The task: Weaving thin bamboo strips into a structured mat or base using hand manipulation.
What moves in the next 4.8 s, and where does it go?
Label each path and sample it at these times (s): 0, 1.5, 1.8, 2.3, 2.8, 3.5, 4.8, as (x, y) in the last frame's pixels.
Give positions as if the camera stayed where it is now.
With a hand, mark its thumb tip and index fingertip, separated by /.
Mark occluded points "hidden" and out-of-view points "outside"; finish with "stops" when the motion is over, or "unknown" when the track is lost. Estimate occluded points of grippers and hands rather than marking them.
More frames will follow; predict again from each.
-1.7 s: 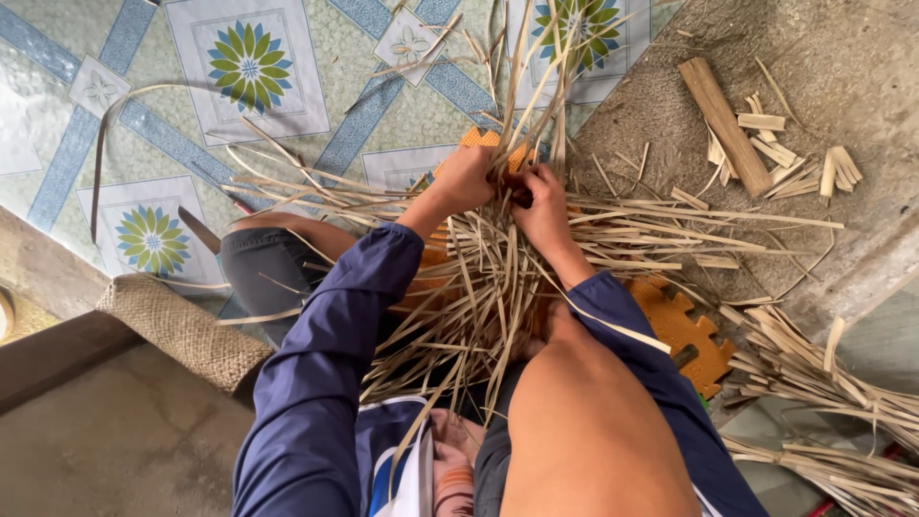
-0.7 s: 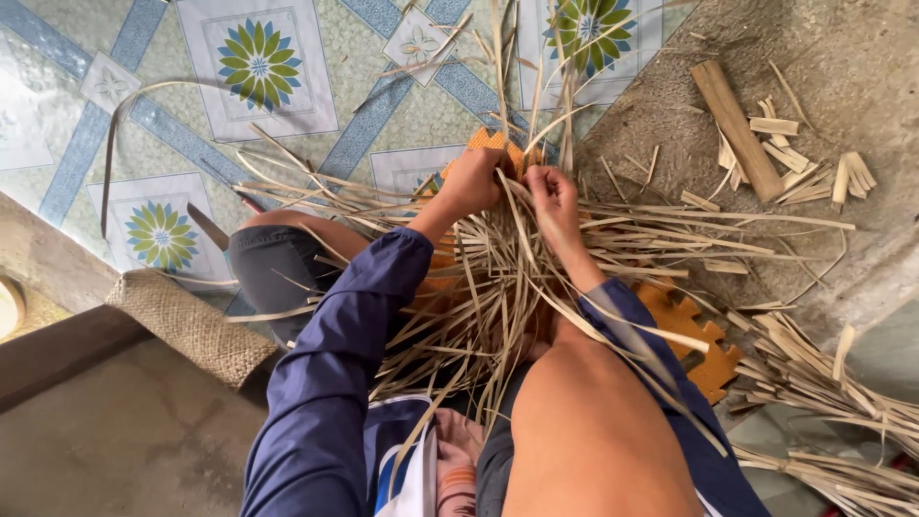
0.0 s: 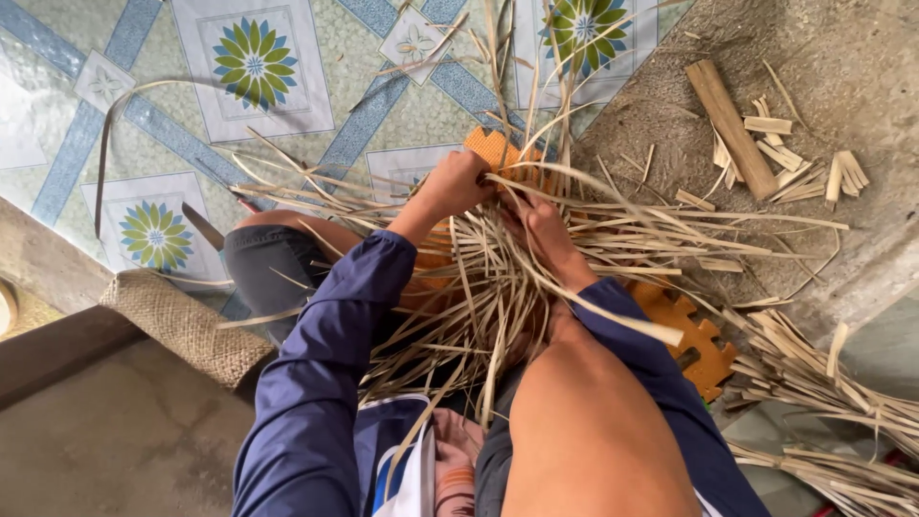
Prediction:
left hand: (495, 191)/(488, 185) (494, 193)/(495, 189) (501, 195)/(496, 190) (497, 190)/(488, 183) (482, 198)/(474, 190) (478, 199)/(469, 198) (486, 197)/(479, 187)
right hand: (500, 210)/(502, 191) (516, 173)/(507, 181) (525, 167)/(506, 167) (491, 196)/(491, 186) (494, 207)/(493, 197) (498, 197)/(494, 197) (489, 211)/(485, 202)

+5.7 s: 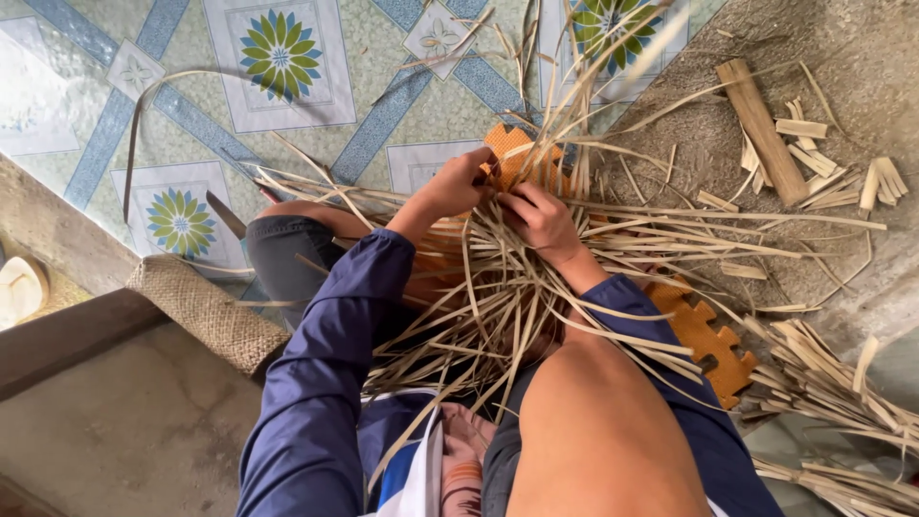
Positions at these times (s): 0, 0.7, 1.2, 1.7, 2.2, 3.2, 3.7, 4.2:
left hand: (493, 195)/(497, 167) (491, 200)/(492, 194) (500, 193)/(494, 187) (485, 199)/(491, 176) (480, 206)/(482, 195) (480, 207)/(479, 204) (486, 217)/(484, 208) (488, 219)/(487, 208)
right hand: (503, 206)/(500, 197) (511, 188)/(510, 182) (536, 192)/(493, 164) (500, 214)/(500, 203) (499, 201)/(490, 197) (483, 200)/(484, 188) stops

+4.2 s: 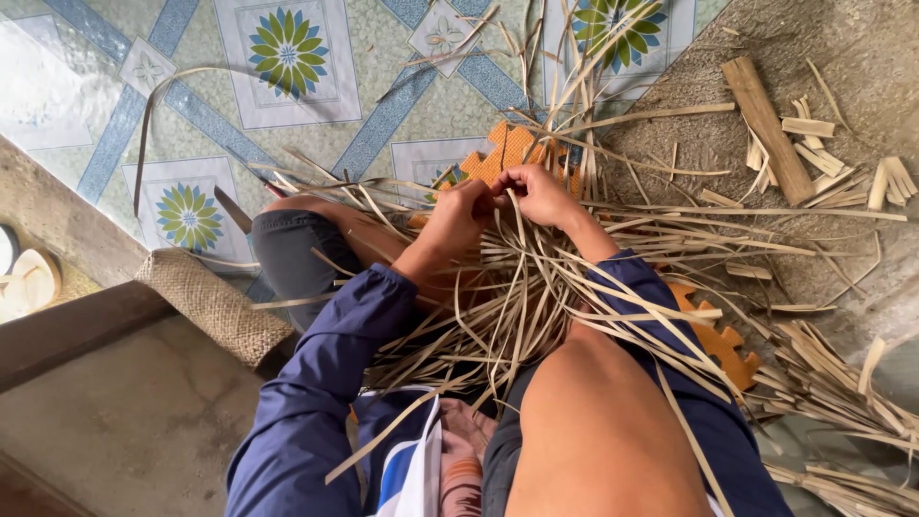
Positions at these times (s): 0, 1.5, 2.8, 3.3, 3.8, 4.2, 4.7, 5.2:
partly woven bamboo strip mat: (511, 234) (506, 236) (513, 233) (530, 229) stops
left hand: (492, 217)/(491, 206) (484, 206)/(488, 190) (488, 191)/(476, 195) (561, 187)/(567, 179) (558, 184)/(563, 175) (565, 179)/(559, 168) (555, 181)/(552, 176) (547, 185)/(547, 187)
right hand: (489, 204)/(490, 193) (494, 196)/(489, 192) (495, 232)/(497, 216) (504, 274)/(498, 261) (557, 148)/(571, 140) (557, 159)/(573, 149) (568, 199)/(570, 176) (567, 179)/(564, 175)

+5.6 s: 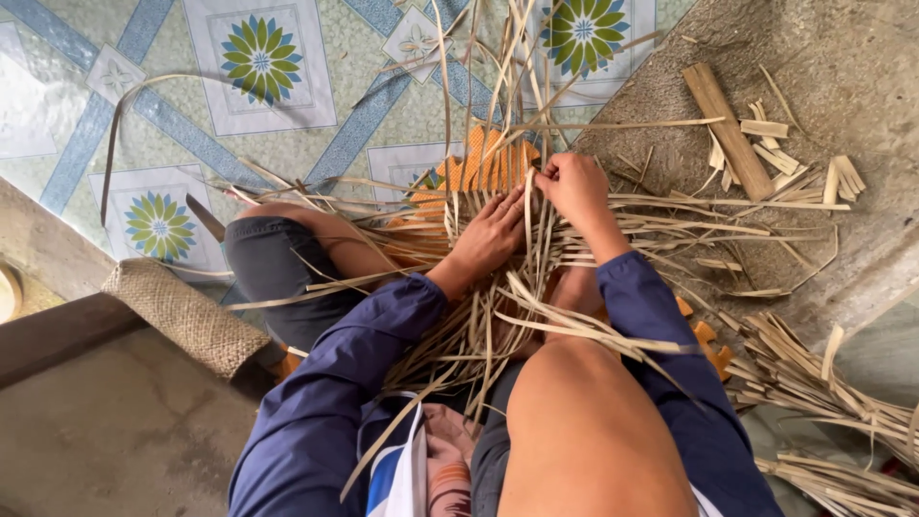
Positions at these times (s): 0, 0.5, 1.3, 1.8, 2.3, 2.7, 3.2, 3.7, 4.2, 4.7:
left hand: (523, 222)/(532, 209) (528, 225)/(534, 222) (542, 197)/(544, 193) (548, 195)/(542, 190) (536, 200)/(534, 197) (542, 210)/(540, 212) (551, 205)/(550, 208) (558, 192)/(555, 184) (551, 187)/(549, 181) (548, 207)/(548, 203)
right hand: (536, 178)/(547, 183) (550, 189)/(566, 170) (547, 198)/(557, 195) (559, 204)/(556, 198) (552, 197)/(547, 191) (544, 184)/(546, 181) (557, 150)/(564, 137) (561, 177)/(563, 166) (559, 202)/(558, 191) (558, 179)/(562, 162)

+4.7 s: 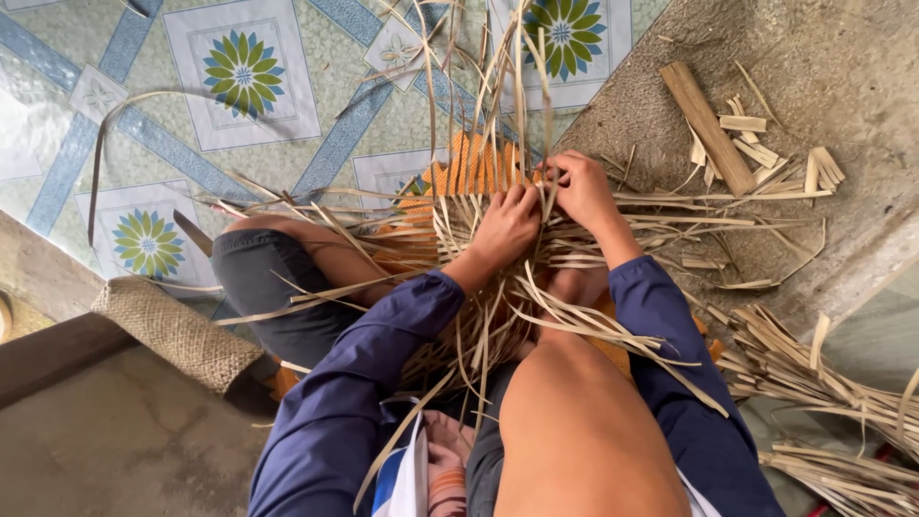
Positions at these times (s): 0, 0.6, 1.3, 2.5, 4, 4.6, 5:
partly woven bamboo strip mat: (504, 236) (506, 238) (500, 237) (457, 231) (491, 242) stops
long thin bamboo strip: (122, 101) (122, 101) (122, 101) (88, 132) (763, 148) (563, 177) (579, 191)
left hand: (533, 208)/(533, 204) (537, 205)/(539, 203) (544, 230)/(551, 213) (241, 111)/(244, 109) (247, 237)/(246, 226) (560, 177)/(560, 180) (538, 206)/(538, 209)
right hand: (542, 180)/(545, 162) (564, 218)/(554, 215) (512, 167)/(511, 133) (462, 200)/(452, 182) (798, 137)/(796, 138) (581, 159)/(576, 155) (651, 138)/(645, 144)

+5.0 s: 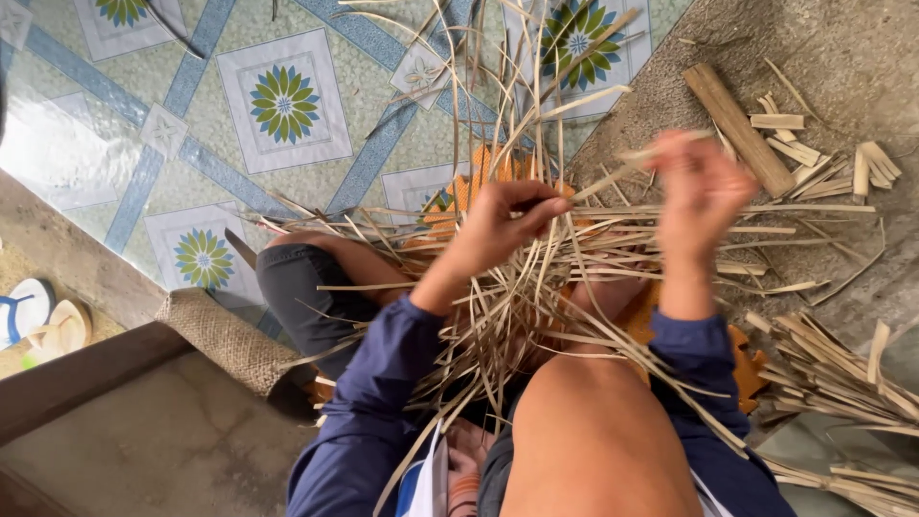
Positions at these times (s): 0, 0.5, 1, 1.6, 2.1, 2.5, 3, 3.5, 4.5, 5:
long thin bamboo strip: (596, 187) (623, 184) (506, 187) (492, 205) (462, 199) (470, 206) (450, 204) (392, 178) hidden hidden
left hand: (558, 205)/(559, 209) (449, 224)/(450, 210) (494, 200)/(506, 188) (522, 213)/(528, 203) (506, 192)/(504, 186) (518, 209)/(506, 200) (488, 224)/(492, 232) (372, 153)/(381, 169) (504, 201)/(504, 201) (514, 192)/(512, 166)
right hand: (675, 136)/(669, 142) (886, 149)/(885, 145) (523, 198)/(527, 196) (535, 196)/(536, 195) (521, 198)/(528, 193) (529, 208)/(532, 206) (519, 242)/(512, 215) (581, 217)/(567, 212) (528, 202)/(524, 198) (525, 204)/(521, 204)

